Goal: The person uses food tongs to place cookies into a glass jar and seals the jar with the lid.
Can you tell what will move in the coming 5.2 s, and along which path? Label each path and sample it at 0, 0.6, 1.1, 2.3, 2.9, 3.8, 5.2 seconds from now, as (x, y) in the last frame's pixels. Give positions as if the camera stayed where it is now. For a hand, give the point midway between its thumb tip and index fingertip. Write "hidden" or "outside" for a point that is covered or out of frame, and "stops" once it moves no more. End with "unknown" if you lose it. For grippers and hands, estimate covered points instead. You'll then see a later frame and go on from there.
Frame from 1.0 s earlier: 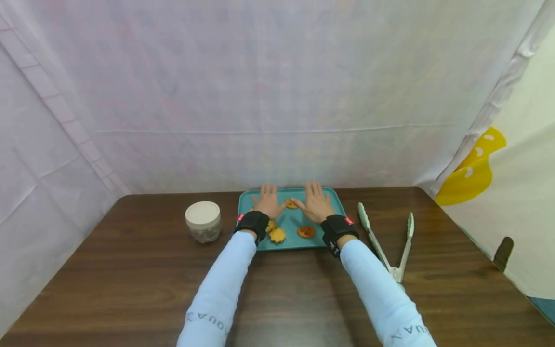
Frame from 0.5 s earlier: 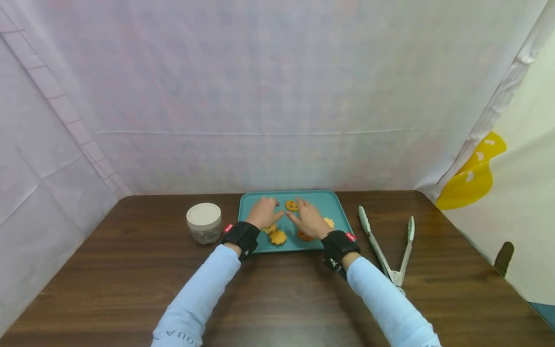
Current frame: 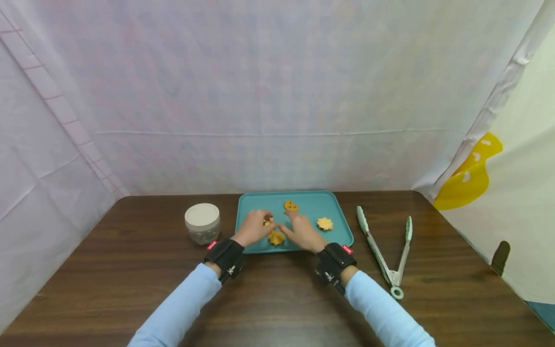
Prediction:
clear glass jar: (204, 233) (204, 233) (204, 233) (204, 232) (205, 236) (247, 249) (299, 273)
white round jar lid: (202, 215) (202, 215) (202, 215) (203, 215) (203, 218) (245, 229) (299, 256)
left hand: (273, 220) (249, 229) (227, 242) (199, 222) (199, 224) (241, 235) (294, 262)
right hand: (278, 218) (258, 220) (243, 224) (215, 222) (213, 224) (248, 232) (297, 256)

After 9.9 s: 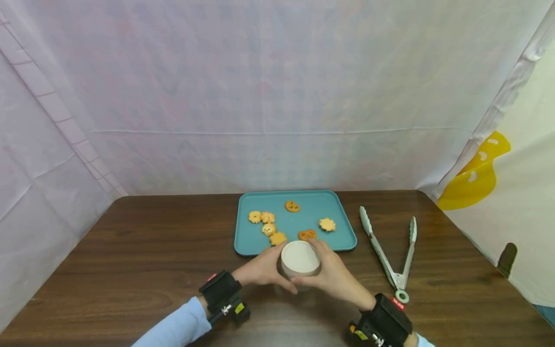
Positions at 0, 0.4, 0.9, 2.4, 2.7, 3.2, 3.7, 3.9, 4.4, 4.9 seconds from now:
white round jar lid: (300, 257) (301, 258) (299, 257) (299, 256) (299, 256) (300, 255) (298, 255) (298, 256) (303, 250) (329, 246)
right hand: (296, 258) (298, 256) (296, 257) (294, 256) (296, 255) (298, 255) (293, 254) (294, 253) (299, 247) (327, 244)

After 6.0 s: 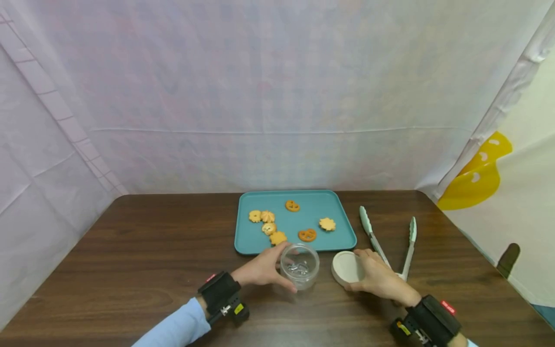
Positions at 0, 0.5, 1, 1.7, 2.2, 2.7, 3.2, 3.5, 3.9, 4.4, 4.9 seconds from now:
mint green food tongs: (393, 254) (393, 254) (393, 254) (392, 255) (384, 240) (382, 233) (379, 230) (382, 228) (374, 234) (369, 234) (365, 233)
right hand: (347, 268) (355, 253) (386, 250) (391, 243) (385, 230) (372, 225) (371, 226) (372, 227) (369, 234) (365, 235) (362, 234)

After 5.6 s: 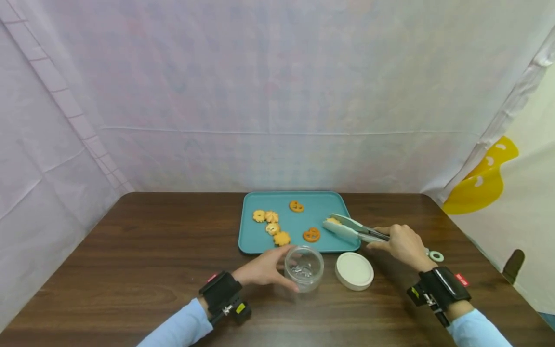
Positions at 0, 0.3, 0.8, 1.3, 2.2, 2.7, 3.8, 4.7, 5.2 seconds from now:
mint green food tongs: (369, 235) (374, 238) (369, 250) (362, 263) (361, 264) (361, 265) (357, 241) stops
pale flower-shaped cookie: (333, 222) (332, 219) (317, 233) (309, 257) (307, 273) (306, 282) stops
right hand: (368, 237) (371, 238) (366, 252) (358, 265) (357, 264) (358, 263) (354, 242) stops

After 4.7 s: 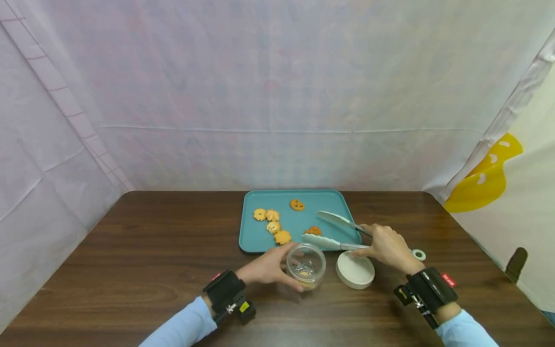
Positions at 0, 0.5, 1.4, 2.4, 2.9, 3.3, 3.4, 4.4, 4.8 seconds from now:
mint green food tongs: (358, 238) (357, 239) (359, 240) (366, 242) (370, 248) (368, 254) (367, 256) (363, 264) (363, 264)
brown pretzel-shaped cookie: (313, 232) (315, 229) (317, 228) (320, 226) (317, 228) (314, 239) (313, 242) (308, 255) (308, 256)
right hand: (352, 240) (352, 240) (354, 242) (367, 246) (370, 250) (369, 256) (368, 258) (362, 266) (363, 265)

